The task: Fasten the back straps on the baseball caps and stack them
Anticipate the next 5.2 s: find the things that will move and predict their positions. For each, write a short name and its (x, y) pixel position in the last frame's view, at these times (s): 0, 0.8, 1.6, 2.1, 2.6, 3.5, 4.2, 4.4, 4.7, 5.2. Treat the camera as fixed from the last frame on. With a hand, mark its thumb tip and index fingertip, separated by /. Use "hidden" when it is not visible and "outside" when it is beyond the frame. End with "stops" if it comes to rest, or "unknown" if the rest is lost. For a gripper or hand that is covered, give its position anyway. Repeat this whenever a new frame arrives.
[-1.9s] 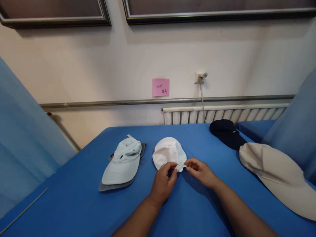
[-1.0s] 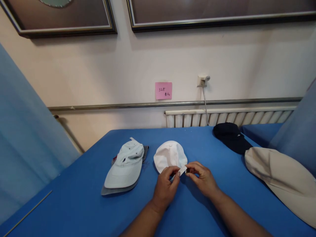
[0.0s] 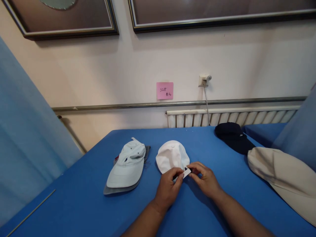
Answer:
right hand: (190, 174)/(186, 168) (190, 174)/(186, 169) (192, 174)/(188, 168) (191, 175)/(187, 170) (191, 177)/(187, 172) (191, 178)/(186, 174) (191, 178)/(186, 173) (191, 178)/(186, 172) (191, 179)/(185, 174) (191, 180)/(185, 175)

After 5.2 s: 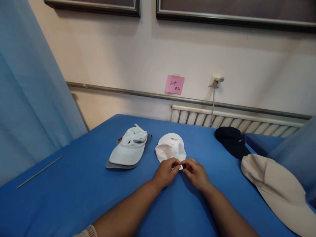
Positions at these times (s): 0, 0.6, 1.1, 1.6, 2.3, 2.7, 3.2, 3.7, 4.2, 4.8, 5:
right hand: (185, 170)/(180, 164) (186, 168)/(182, 162) (185, 169)/(181, 163) (185, 167)/(182, 162) (185, 168)/(182, 162) (185, 169)/(182, 165) (183, 170)/(181, 167) (184, 169)/(182, 166) (184, 170)/(181, 167) (187, 168)/(185, 160) (190, 162)/(190, 159)

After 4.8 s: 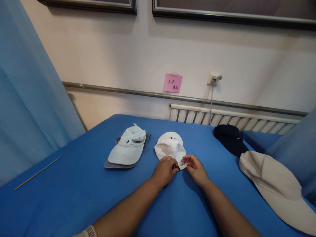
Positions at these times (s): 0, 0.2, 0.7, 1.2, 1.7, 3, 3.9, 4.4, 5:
left hand: (177, 170)/(179, 169) (177, 170)/(178, 169) (177, 163)/(175, 163) (177, 167)/(179, 166) (178, 167)/(181, 165) (178, 164)/(181, 162) (179, 165)/(181, 165) (177, 162)/(178, 159) (179, 162)/(179, 158)
right hand: (186, 166)/(184, 159) (189, 161)/(189, 158) (183, 163)/(183, 162) (181, 166)/(182, 164) (183, 161)/(184, 163) (183, 162)/(185, 163) (180, 162)/(182, 166) (180, 161)/(185, 158) (180, 161)/(184, 158)

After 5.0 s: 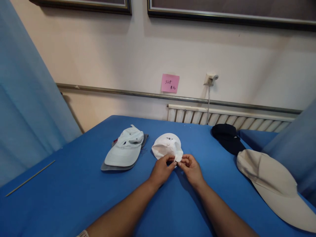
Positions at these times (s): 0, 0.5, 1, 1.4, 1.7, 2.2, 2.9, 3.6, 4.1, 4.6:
white baseball cap with black lettering: (167, 147) (168, 146) (168, 146) (168, 146) (168, 147) (168, 147) (171, 152) (174, 153) (172, 153) (172, 155)
left hand: (176, 163)/(177, 158) (177, 162)/(173, 159) (176, 162)/(173, 159) (177, 164)/(174, 160) (177, 163)/(174, 160) (177, 164)/(174, 161) (171, 157)/(169, 158) (165, 157)/(165, 152) (163, 161)/(165, 160) (168, 167)/(167, 160)
right hand: (178, 162)/(182, 158) (177, 163)/(182, 158) (177, 164)/(179, 164) (176, 163)/(180, 165) (176, 163)/(179, 166) (177, 161)/(179, 165) (181, 165)/(182, 163) (187, 165)/(188, 160) (181, 163)/(180, 159) (181, 172)/(181, 167)

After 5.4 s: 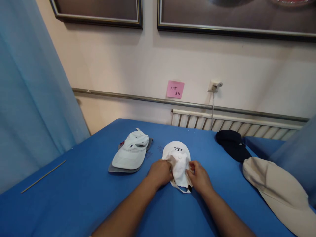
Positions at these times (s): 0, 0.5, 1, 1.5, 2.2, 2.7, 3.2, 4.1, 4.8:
white baseball cap with black lettering: (178, 164) (178, 164) (179, 156) (178, 157) (178, 160) (177, 159) (179, 160) (178, 162) (178, 162)
left hand: (172, 174)/(170, 174) (172, 172)/(172, 171) (166, 160)/(167, 161) (160, 167)/(162, 166) (168, 168)/(166, 163) (170, 168)/(169, 164) (164, 167)/(166, 166) (170, 170)/(169, 166) (172, 164)/(171, 157)
right hand: (188, 169)/(188, 164) (187, 173)/(186, 174) (195, 163)/(195, 164) (198, 167)/(197, 169) (194, 167)/(192, 165) (193, 168)/(191, 168) (195, 167)/(194, 167) (193, 166)/(191, 166) (192, 167)/(190, 167)

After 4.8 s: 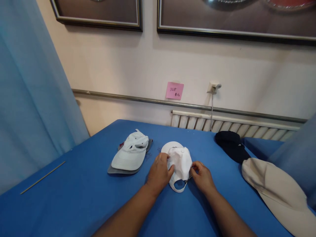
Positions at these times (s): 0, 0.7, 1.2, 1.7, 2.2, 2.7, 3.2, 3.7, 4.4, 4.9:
left hand: (172, 165)/(170, 158) (168, 161)/(168, 159) (162, 155)/(162, 158) (170, 164)/(165, 162) (165, 158)/(166, 162) (165, 154)/(167, 155) (161, 162)/(160, 161) (161, 169)/(164, 168) (157, 166)/(159, 166) (165, 165)/(164, 159)
right hand: (191, 168)/(190, 168) (192, 168)/(189, 167) (194, 166)/(192, 167) (192, 167)/(191, 168) (195, 165)/(194, 166) (195, 170)/(192, 170) (188, 175)/(186, 176) (188, 176)/(186, 176) (192, 167)/(191, 167) (189, 170)/(188, 171)

